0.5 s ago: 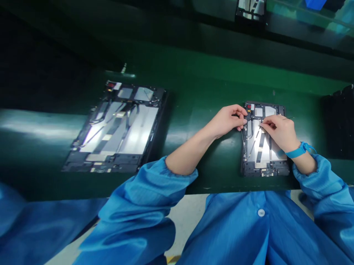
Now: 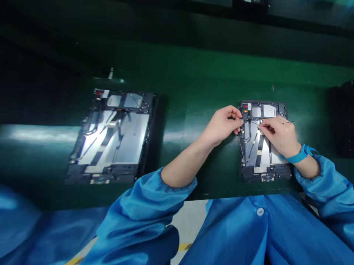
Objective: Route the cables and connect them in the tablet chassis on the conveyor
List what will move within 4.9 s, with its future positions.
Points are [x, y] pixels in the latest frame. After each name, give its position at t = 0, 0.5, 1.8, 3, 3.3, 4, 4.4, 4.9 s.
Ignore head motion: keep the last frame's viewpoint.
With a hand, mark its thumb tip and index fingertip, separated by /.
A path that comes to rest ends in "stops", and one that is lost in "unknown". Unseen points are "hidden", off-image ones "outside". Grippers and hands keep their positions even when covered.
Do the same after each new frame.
thin light-grey antenna cable: [247, 121] [240, 124] [239, 122] [235, 118] [234, 117] [234, 120] stops
left hand: [242, 124]/[241, 118] [243, 117]/[244, 120] [275, 116]/[277, 120] [277, 116]/[279, 117] [274, 115]/[276, 117] [273, 113]/[274, 116] [273, 112]/[273, 116] [281, 112]/[280, 115]
right hand: [260, 125]/[259, 129] [261, 127]/[260, 129] [285, 117]/[292, 115] [287, 116]/[296, 114] [287, 115]/[296, 113] [279, 118]/[283, 111] [278, 119]/[283, 111] [276, 118]/[279, 116]

